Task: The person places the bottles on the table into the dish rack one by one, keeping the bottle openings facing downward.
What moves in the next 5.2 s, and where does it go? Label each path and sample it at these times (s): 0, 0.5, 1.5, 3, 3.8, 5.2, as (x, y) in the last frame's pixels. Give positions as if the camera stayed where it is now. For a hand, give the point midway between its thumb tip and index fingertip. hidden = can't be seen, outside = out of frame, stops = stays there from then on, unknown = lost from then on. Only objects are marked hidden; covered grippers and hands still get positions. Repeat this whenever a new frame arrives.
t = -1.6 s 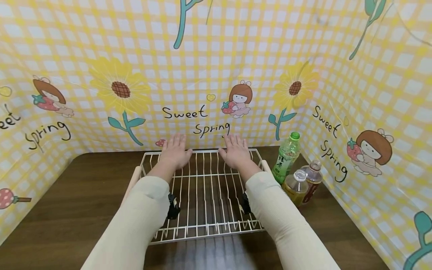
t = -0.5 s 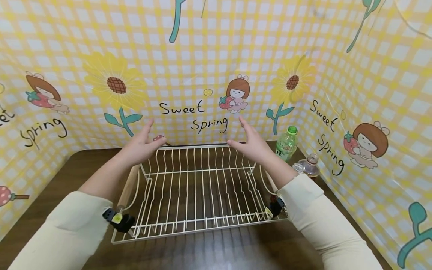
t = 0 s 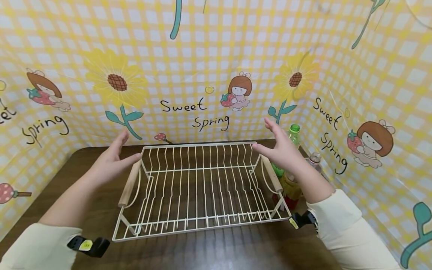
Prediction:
plastic bottle with red and gold label: (292, 190) (292, 190) (293, 183) (293, 180) (289, 162) (240, 134)
left hand: (128, 140) (128, 162) (131, 169) stops
right hand: (251, 130) (274, 142) (290, 170) (289, 177) (287, 155) (237, 123)

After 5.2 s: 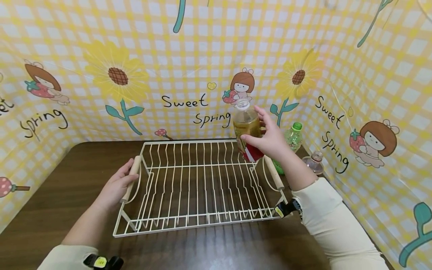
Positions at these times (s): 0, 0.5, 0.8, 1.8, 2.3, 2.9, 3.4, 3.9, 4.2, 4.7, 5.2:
plastic bottle with red and gold label: (248, 132) (229, 142) (221, 149) (205, 159) (204, 161) (196, 155) (187, 148) (182, 136) (185, 136) (193, 136) (195, 138)
left hand: (131, 165) (132, 161) (143, 148) (187, 149) (189, 154) (180, 151) (165, 145) (158, 139) (164, 141) (175, 149) (179, 152)
right hand: (240, 120) (219, 131) (210, 138) (192, 155) (189, 159) (192, 150) (199, 142) (200, 145) (200, 143) (200, 136) (198, 134)

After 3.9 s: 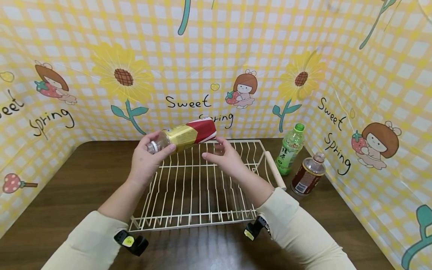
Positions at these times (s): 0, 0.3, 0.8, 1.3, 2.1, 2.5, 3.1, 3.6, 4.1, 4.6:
plastic bottle with red and gold label: (186, 136) (189, 136) (196, 136) (199, 138) (195, 136) (187, 139) (182, 152) (182, 155) (180, 157) (180, 158)
left hand: (162, 138) (169, 140) (179, 148) (183, 152) (142, 150) (135, 159) stops
right hand: (203, 144) (203, 142) (204, 136) (201, 134) (195, 127) (187, 130) (181, 141) (180, 144) (177, 147) (178, 148)

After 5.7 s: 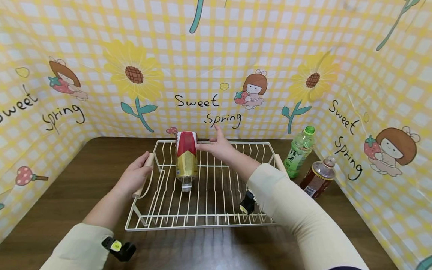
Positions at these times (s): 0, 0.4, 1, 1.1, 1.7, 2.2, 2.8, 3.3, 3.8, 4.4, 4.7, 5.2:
plastic bottle with brown label: (317, 179) (317, 179) (317, 179) (317, 179) (317, 179) (317, 179) (318, 178) (318, 177) (319, 175) (320, 169) (321, 163) (312, 153)
right hand: (199, 133) (218, 127) (264, 122) (272, 123) (309, 136) (324, 152) (319, 170) (315, 173) (316, 170) (318, 162) (318, 154) (308, 142)

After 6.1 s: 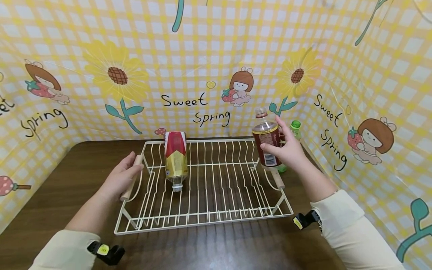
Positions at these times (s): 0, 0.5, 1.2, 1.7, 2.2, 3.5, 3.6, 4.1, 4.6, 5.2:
plastic bottle with brown label: (268, 141) (247, 150) (224, 165) (218, 173) (214, 176) (203, 146) (202, 144) (202, 141) (205, 142) (206, 143)
left hand: (134, 156) (143, 145) (188, 147) (199, 156) (200, 167) (182, 145) (181, 143) (183, 144) (192, 151) (196, 156)
right hand: (262, 129) (239, 138) (213, 154) (206, 165) (204, 171) (220, 146) (220, 147) (214, 151) (212, 144) (208, 142)

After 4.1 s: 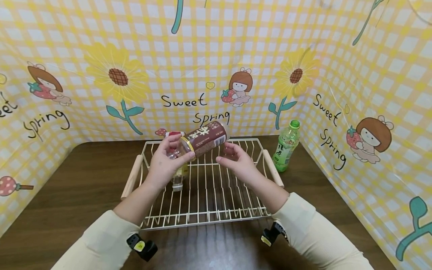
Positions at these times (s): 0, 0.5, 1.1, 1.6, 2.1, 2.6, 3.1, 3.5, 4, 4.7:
plastic bottle with brown label: (201, 141) (204, 141) (206, 143) (204, 144) (211, 147) (211, 154) (211, 157) stops
left hand: (182, 143) (191, 150) (195, 156) (188, 150) (139, 149) (133, 164) stops
right hand: (213, 151) (211, 144) (207, 142) (207, 139) (211, 141) (209, 147) (208, 151) (207, 152) (207, 153) (214, 148)

